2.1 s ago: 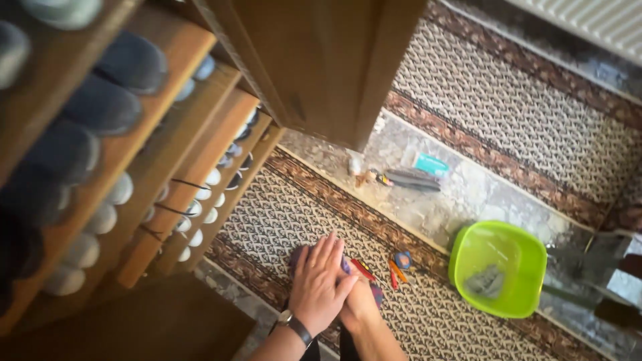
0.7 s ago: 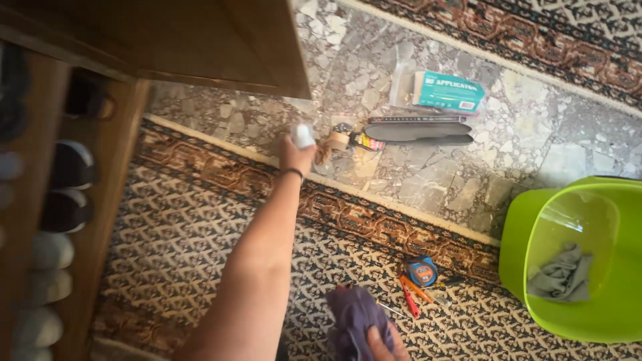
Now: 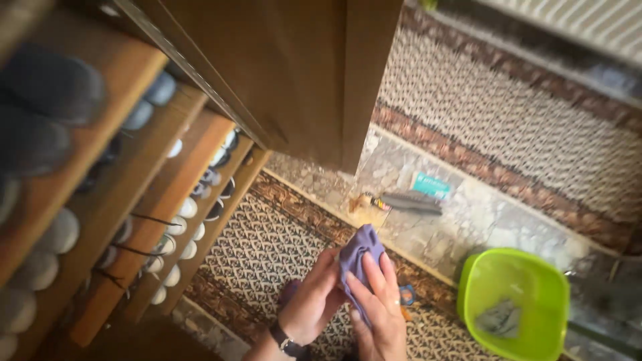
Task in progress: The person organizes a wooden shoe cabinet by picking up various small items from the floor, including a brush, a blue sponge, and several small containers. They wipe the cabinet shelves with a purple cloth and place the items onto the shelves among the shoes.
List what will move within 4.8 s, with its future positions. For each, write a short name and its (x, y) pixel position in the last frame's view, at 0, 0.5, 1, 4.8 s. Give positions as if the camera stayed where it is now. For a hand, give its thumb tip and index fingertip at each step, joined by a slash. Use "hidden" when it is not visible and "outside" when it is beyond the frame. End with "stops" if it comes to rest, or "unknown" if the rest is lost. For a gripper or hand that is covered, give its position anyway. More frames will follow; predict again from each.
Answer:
purple cloth: (361, 259) (360, 209) (231, 210) (383, 214)
white shoe polish jar with clear cap: (351, 225) (338, 266) (174, 170) outside
left hand: (332, 260)/(348, 249) (324, 318)/(321, 234) (210, 229)/(150, 154) outside
right hand: (352, 301)/(353, 271) (379, 195)/(357, 190) (260, 257)/(241, 183) (402, 219)/(395, 200)

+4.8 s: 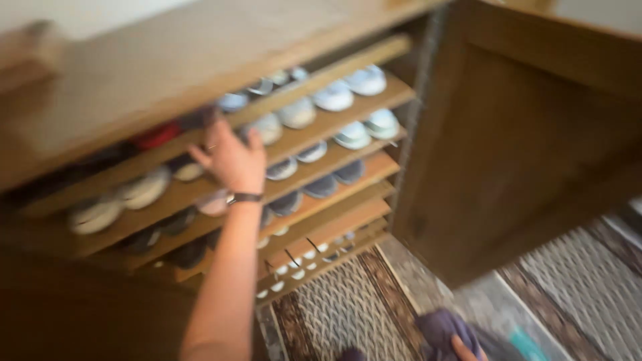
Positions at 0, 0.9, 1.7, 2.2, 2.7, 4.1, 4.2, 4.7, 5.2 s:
purple cloth: (444, 334) outside outside outside outside (429, 322) (436, 305) (393, 224) (324, 193)
black shoe sponge case with red and yellow label: (476, 336) (476, 336) (455, 353) outside outside (442, 282) (440, 264) (364, 195) (285, 155)
left hand: (257, 133)/(220, 112) outside/(403, 352) (445, 349)/(450, 337) (430, 359)/(438, 351) outside (438, 305)/(433, 268) (429, 285)/(422, 250) (378, 216)/(368, 197) (300, 168)/(269, 151)
right hand: (461, 349)/(460, 330) outside outside unknown

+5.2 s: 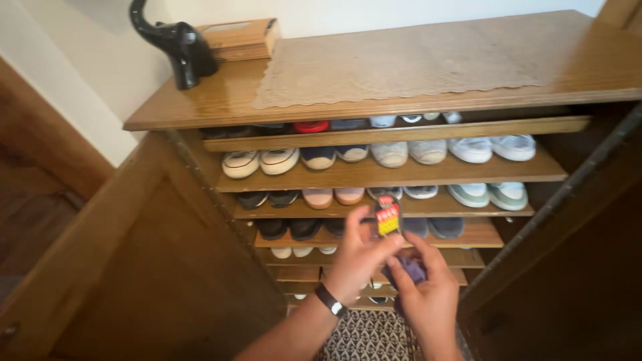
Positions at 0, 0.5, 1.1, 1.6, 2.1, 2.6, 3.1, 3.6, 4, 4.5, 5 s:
purple cloth: (407, 273) (401, 304) outside outside outside outside outside outside outside outside outside
black shoe sponge case with red and yellow label: (387, 218) (307, 126) hidden hidden hidden hidden hidden hidden hidden hidden hidden
left hand: (395, 236)/(373, 204) (314, 132)/(298, 121) (304, 122)/(296, 126) (325, 171)/(302, 148) outside outside outside outside outside outside outside
right hand: (393, 262)/(410, 238) (391, 290)/(396, 279) unknown

